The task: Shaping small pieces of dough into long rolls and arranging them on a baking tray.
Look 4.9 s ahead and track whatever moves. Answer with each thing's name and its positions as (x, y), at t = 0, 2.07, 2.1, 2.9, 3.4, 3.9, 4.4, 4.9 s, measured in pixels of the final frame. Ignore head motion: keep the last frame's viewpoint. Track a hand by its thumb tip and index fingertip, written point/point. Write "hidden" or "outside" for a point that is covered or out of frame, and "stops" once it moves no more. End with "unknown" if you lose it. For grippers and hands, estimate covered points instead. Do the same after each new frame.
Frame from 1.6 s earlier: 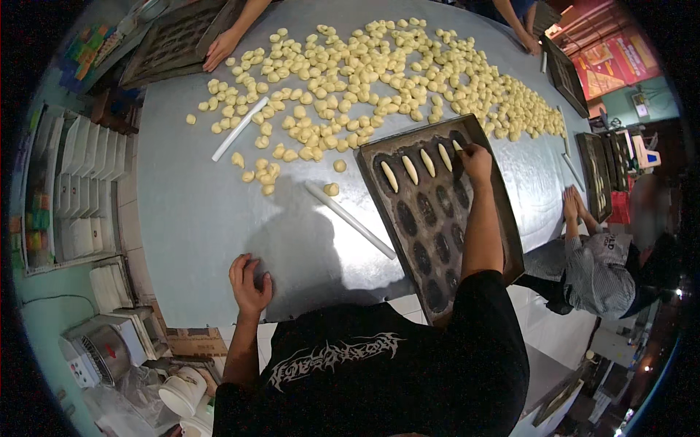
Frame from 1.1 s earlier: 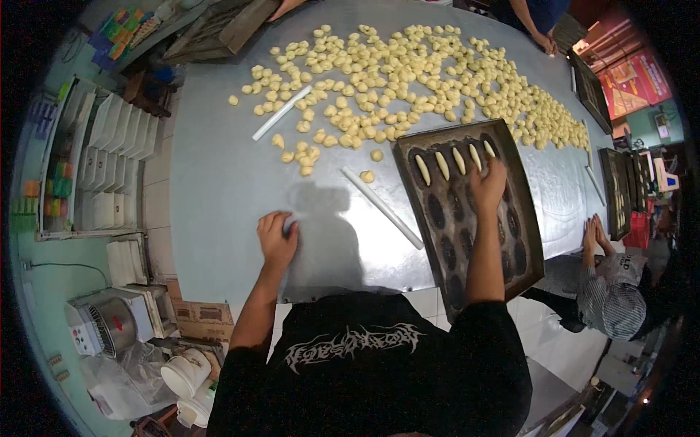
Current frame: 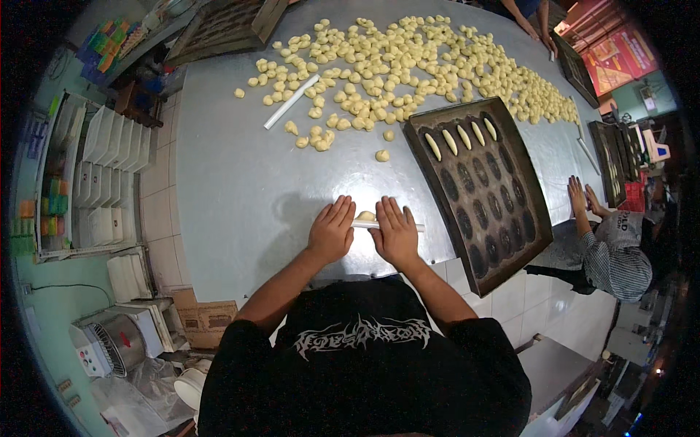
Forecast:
white rolling pin: (372, 225) (394, 181) (394, 181) (394, 181) (394, 181) (386, 213) (361, 193) (381, 193)
dough piece: (366, 217) (355, 206) (353, 207) (447, 181) (443, 179) (446, 184) stops
dough piece: hidden hidden hidden (315, 158) (321, 205) (340, 205) (358, 206) (363, 213)
left hand: (352, 228)/(356, 205) (314, 166)/(311, 148) (311, 165)/(308, 147) (316, 162)/(310, 159) (322, 210)/(319, 202) (360, 225)/(368, 211) (345, 178)/(343, 149) (358, 228)/(357, 197)
right hand: (374, 228)/(379, 204) (357, 192)/(361, 173) (359, 204)/(360, 188) (462, 194)/(466, 187) (443, 183)/(448, 177) (384, 221)/(386, 208) (373, 178)/(382, 151) (392, 209)/(396, 194)

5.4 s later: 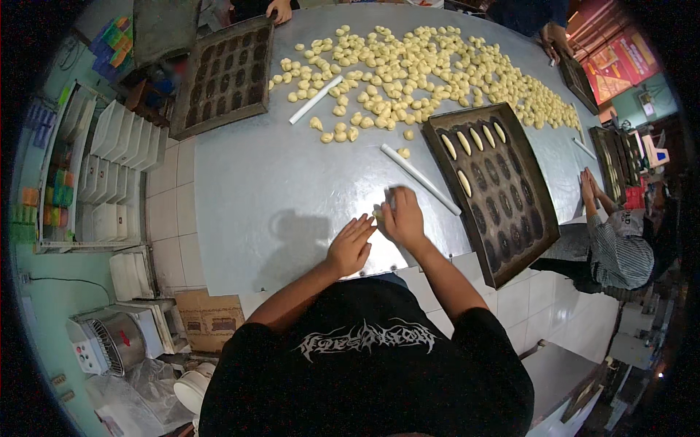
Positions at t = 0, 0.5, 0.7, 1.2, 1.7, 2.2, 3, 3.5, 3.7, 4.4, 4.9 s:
white rolling pin: (421, 179) (421, 179) (421, 179) (421, 179) (421, 179) (421, 179) (394, 194) (404, 222) (428, 183) stops
dough piece: (376, 220) (374, 201) (372, 193) (419, 157) (477, 168) (477, 169) (480, 177) stops
dough piece: hidden hidden hidden (328, 137) (336, 168) (348, 197) (387, 204) (390, 207) (389, 202) (386, 198) (384, 195)
left hand: (369, 247)/(376, 227) (330, 189)/(331, 178) (325, 164)/(326, 150) (327, 144)/(326, 132) (334, 172)/(336, 158) (342, 201)/(343, 193) (382, 181)/(383, 153) (377, 241)/(379, 209) (388, 209)/(384, 179) (344, 233)/(348, 223) (337, 181)/(337, 172)
right hand: (385, 206)/(393, 191) (354, 239)/(360, 204) (361, 164)/(371, 138) (426, 167)/(428, 160) (483, 178)/(487, 174) (475, 175)/(481, 169) (405, 179)/(415, 154) (407, 231)/(408, 217) (402, 193)/(403, 175) (360, 249)/(370, 216) (379, 165)/(386, 153)

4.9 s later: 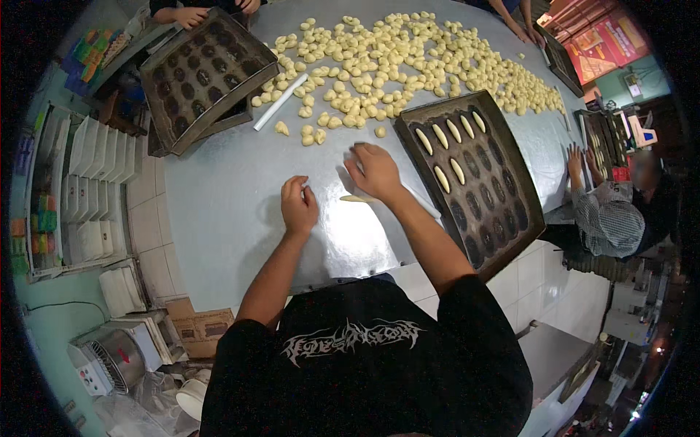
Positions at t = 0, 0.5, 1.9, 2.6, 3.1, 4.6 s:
white rolling pin: (407, 190) (407, 190) (385, 215) (374, 229) (399, 185) (399, 185)
dough piece: (355, 199) (458, 123) (473, 161) stops
dough piece: hidden (307, 133) (369, 215) (363, 210) (363, 220) (455, 129)
left hand: (306, 188)/(305, 179) (309, 140)/(300, 130) (354, 224)/(362, 209) (352, 235)/(348, 206) (357, 235)/(354, 208) (317, 134)/(311, 129)
right hand: (348, 168)/(354, 154) (461, 141)/(469, 136) (380, 223)/(379, 210) (376, 230)/(381, 209) (367, 230)/(368, 210) (458, 145)/(467, 135)

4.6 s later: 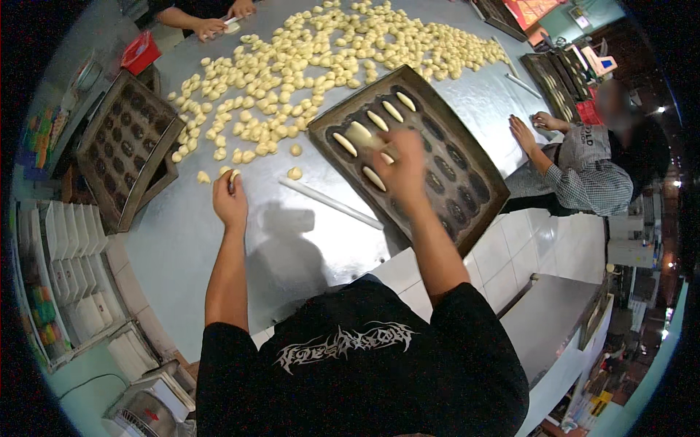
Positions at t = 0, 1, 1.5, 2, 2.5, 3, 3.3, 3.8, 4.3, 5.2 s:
white rolling pin: (331, 202) (331, 202) (322, 251) (312, 232) (336, 207) stops
dough piece: (364, 137) (415, 141) stops
dough piece: (233, 174) (247, 246) (300, 250) (298, 242) (296, 234) (294, 231) (292, 229) (290, 226) (465, 103) (432, 130)
left hand: (238, 176)/(232, 172) (250, 249)/(245, 241) (295, 264)/(296, 247) (291, 232)/(278, 205) (300, 240)/(286, 212) (274, 270)/(271, 254) (258, 250)/(252, 237) (232, 189)/(221, 173) (224, 179)/(218, 168) (251, 250)/(246, 231)
right hand: (377, 149)/(384, 136) (408, 146)/(414, 139) (320, 260)/(314, 246) (309, 227)/(311, 197) (305, 232)/(300, 209) (277, 235)/(282, 204) (293, 299)/(287, 265) (304, 226)/(302, 215) (449, 113)/(458, 111) (432, 135)/(439, 125)

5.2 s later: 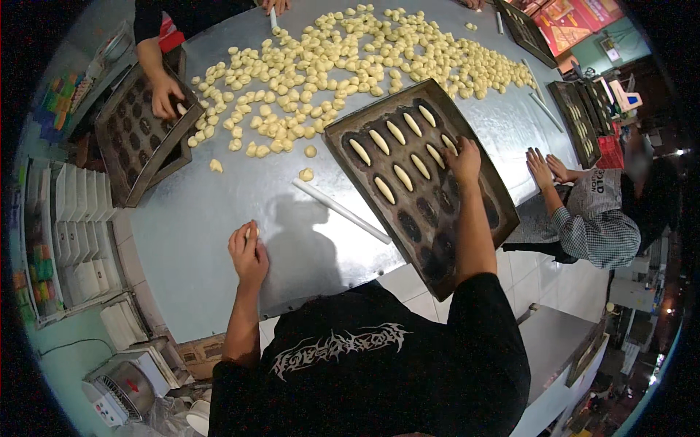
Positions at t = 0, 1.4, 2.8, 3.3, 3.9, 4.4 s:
white rolling pin: (342, 211) (319, 260) (337, 201) (337, 201) (337, 201) (327, 204)
dough piece: hidden (302, 239) (297, 220) (381, 177) (411, 218) (411, 225)
dough piece: hidden hidden hidden (263, 146) (253, 169) (293, 245)
left hand: (255, 240)/(253, 221) (300, 277)/(292, 246) (261, 194)/(258, 185) (271, 147)/(264, 136) (260, 169)/(252, 163) (295, 250)/(290, 237)
right hand: (449, 149)/(458, 140) (326, 258)/(325, 241) (286, 190)/(294, 163) (392, 201)/(399, 200) (412, 225)/(417, 219) (359, 223)/(363, 211)

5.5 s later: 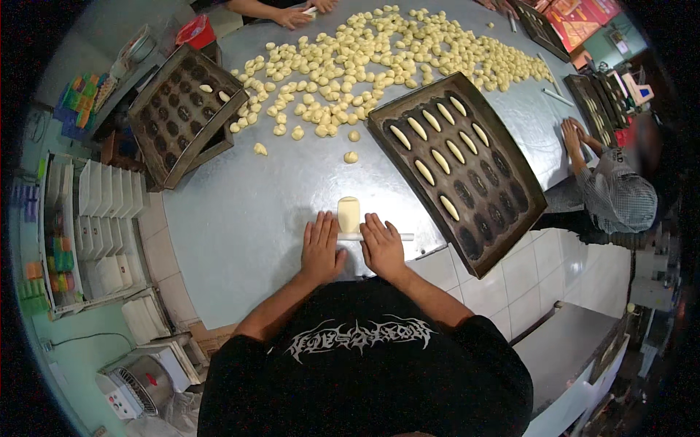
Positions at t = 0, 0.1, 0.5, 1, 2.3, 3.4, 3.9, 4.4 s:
white rolling pin: (361, 237) (364, 236) (368, 181) (368, 181) (368, 181) (354, 182) (378, 194) (275, 246)
dough piece: (349, 216) (461, 197) (461, 197) (461, 197) (461, 197) (461, 197) hidden hidden
dough piece: hidden hidden hidden hidden (314, 130) (301, 254) (265, 345) hidden
left hand: (344, 250)/(334, 219) (344, 254)/(336, 222) (346, 235)/(341, 206) (322, 263)/(319, 244) (315, 133)/(311, 126) (303, 254)/(292, 250) (255, 346)/(254, 338) (306, 386)/(305, 384)
right hand: (364, 240)/(365, 224) (367, 240)/(365, 227) (348, 234)/(353, 211) (327, 242)/(333, 211) (476, 209)/(479, 202) (378, 220)/(374, 204) (387, 235)/(388, 215) (288, 302)/(286, 297)

